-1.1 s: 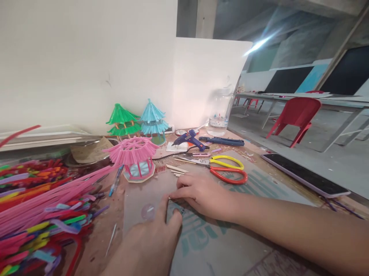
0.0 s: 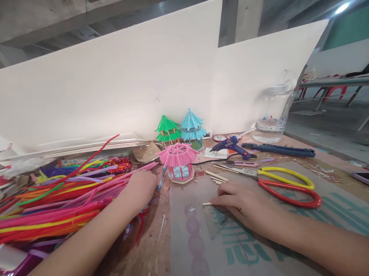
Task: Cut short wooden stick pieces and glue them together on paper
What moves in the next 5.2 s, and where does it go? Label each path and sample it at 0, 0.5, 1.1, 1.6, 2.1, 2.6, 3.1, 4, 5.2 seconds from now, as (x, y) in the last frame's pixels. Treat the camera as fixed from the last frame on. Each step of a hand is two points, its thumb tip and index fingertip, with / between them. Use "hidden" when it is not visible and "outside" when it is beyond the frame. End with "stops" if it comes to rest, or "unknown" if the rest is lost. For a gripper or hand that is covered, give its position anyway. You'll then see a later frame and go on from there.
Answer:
purple pen: hidden (166, 197) (160, 194) (168, 187) (269, 269) (248, 177) (247, 192) (250, 202) (247, 209)
short wooden stick: (210, 203) (211, 203) (212, 204) (212, 204) (220, 199) (220, 199) (217, 200) stops
left hand: (149, 184)/(153, 190) (167, 150)/(173, 158) (149, 154)/(146, 166) (155, 148)/(167, 165) outside/(287, 275) (213, 226)/(221, 223) (204, 240)/(225, 221) (209, 247)/(227, 222) (211, 250)/(228, 221)
right hand: (218, 200)/(211, 209) (219, 201)/(210, 207) (220, 202)/(211, 207) (219, 203)/(212, 205) (231, 230)/(221, 231) (228, 177)/(225, 182) (220, 191)/(220, 188) (221, 196)/(226, 195) (226, 202)/(227, 204)

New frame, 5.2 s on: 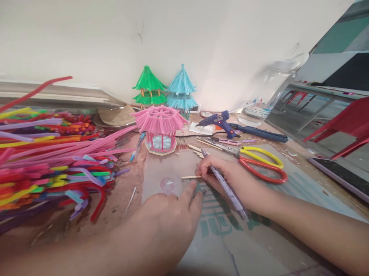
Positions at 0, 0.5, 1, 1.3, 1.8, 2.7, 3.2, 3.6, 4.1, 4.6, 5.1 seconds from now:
purple pen: (225, 185) (224, 186) (222, 186) (229, 184) (246, 168) (236, 168) (237, 171) stops
left hand: (180, 223)/(200, 195) (181, 222)/(201, 195) (176, 220)/(195, 199) (169, 216)/(193, 197) (169, 213)/(191, 197) (174, 210)/(192, 198) (174, 210)/(194, 196) (172, 212)/(194, 195) (177, 209)/(194, 197) stops
right hand: (204, 178)/(205, 180) (203, 180)/(206, 183) (203, 180)/(206, 183) (203, 171)/(205, 174) (209, 166)/(208, 171) (202, 172)/(209, 177) (201, 174)/(209, 180) (200, 174)/(209, 180) (201, 174)/(210, 180) (203, 173)/(210, 179) (203, 172)/(210, 177)

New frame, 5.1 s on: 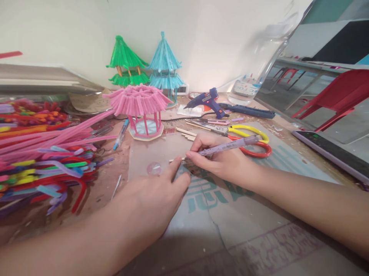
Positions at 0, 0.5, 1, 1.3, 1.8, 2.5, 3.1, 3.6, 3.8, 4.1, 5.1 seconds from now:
purple pen: (223, 148) (222, 148) (222, 147) (222, 148) (212, 146) (208, 145) (206, 159) (206, 164) stops
short wooden stick: (182, 159) (181, 158) (182, 159) (181, 159) (174, 154) stops
short wooden stick: hidden hidden hidden hidden (194, 138) (194, 137) (183, 154) (179, 156) (179, 158) stops
left hand: (165, 194)/(180, 180) (166, 193)/(181, 180) (164, 194)/(179, 181) (166, 191)/(181, 179) (166, 188)/(178, 179) (166, 189)/(179, 181) (163, 195)/(181, 184) (165, 195)/(185, 174) (164, 196)/(185, 174) (168, 196)/(187, 173) (172, 196)/(187, 174)
right hand: (187, 154)/(194, 159) (187, 155)/(195, 159) (187, 153)/(195, 158) (187, 153)/(191, 158) (198, 142)/(201, 138) (205, 144)/(199, 146) (199, 155)/(195, 158) (196, 156)/(194, 162) (196, 158)/(193, 164) (196, 158)/(193, 164) (193, 159)/(191, 166)

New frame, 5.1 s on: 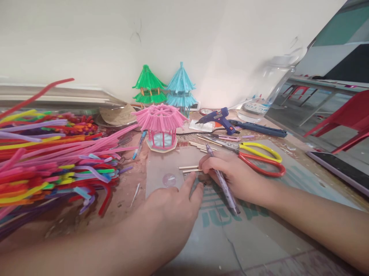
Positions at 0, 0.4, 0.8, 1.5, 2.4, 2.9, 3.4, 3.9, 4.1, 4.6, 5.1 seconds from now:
purple pen: (223, 180) (223, 182) (223, 182) (225, 186) (227, 187) (224, 185) (240, 165) (236, 164) stops
left hand: (186, 207)/(201, 186) (185, 206)/(200, 186) (184, 207)/(200, 186) (185, 206)/(201, 185) (183, 208)/(201, 185) (183, 205)/(198, 185) (179, 207)/(200, 184) (178, 208)/(199, 184) (179, 207)/(199, 184) stops
right hand: (208, 172)/(206, 178) (207, 172)/(206, 179) (206, 172)/(206, 179) (209, 170)/(209, 181) (209, 172)/(208, 183) (207, 172)/(205, 177) (206, 164)/(204, 164) (206, 170)/(212, 171) stops

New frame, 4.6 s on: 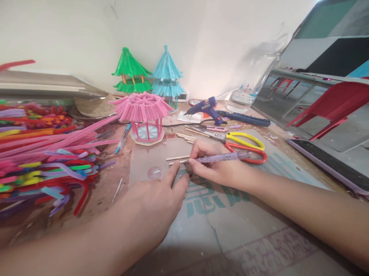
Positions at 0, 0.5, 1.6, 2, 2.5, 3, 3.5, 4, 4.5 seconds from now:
purple pen: (217, 158) (218, 157) (218, 156) (219, 158) (205, 150) (203, 156) (201, 160) (204, 165) (204, 166)
short wooden stick: (180, 163) (181, 163) (180, 162) (174, 153) stops
short wooden stick: hidden hidden hidden hidden (192, 143) (183, 152) (181, 163) (180, 159) (179, 160)
left hand: (165, 198)/(185, 178) (165, 198)/(185, 178) (168, 196)/(185, 176) (174, 189)/(181, 173) (173, 190)/(181, 179) (163, 200)/(181, 185) (167, 199)/(182, 183) (171, 196)/(183, 185) (170, 197)/(184, 180)
right hand: (189, 162)/(196, 164) (189, 162)/(196, 163) (190, 158)/(195, 161) (191, 146)/(185, 147) (201, 146)/(199, 146) (205, 154)/(196, 152) (193, 157)/(192, 157) (192, 159)/(197, 162) (191, 163)/(195, 166)

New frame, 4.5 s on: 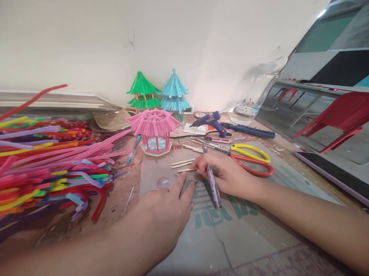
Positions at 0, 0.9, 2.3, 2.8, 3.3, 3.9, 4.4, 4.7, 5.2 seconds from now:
purple pen: (212, 177) (210, 182) (211, 183) (211, 183) (211, 183) (211, 183) (211, 183) (209, 180) (228, 175)
right hand: (199, 173)/(203, 177) (200, 178)/(202, 183) (201, 179)/(203, 182) (202, 179)/(203, 183) (202, 178)/(201, 182) (201, 178)/(201, 182) (200, 180)/(201, 183) (198, 177)/(200, 179) (200, 169)/(198, 168)

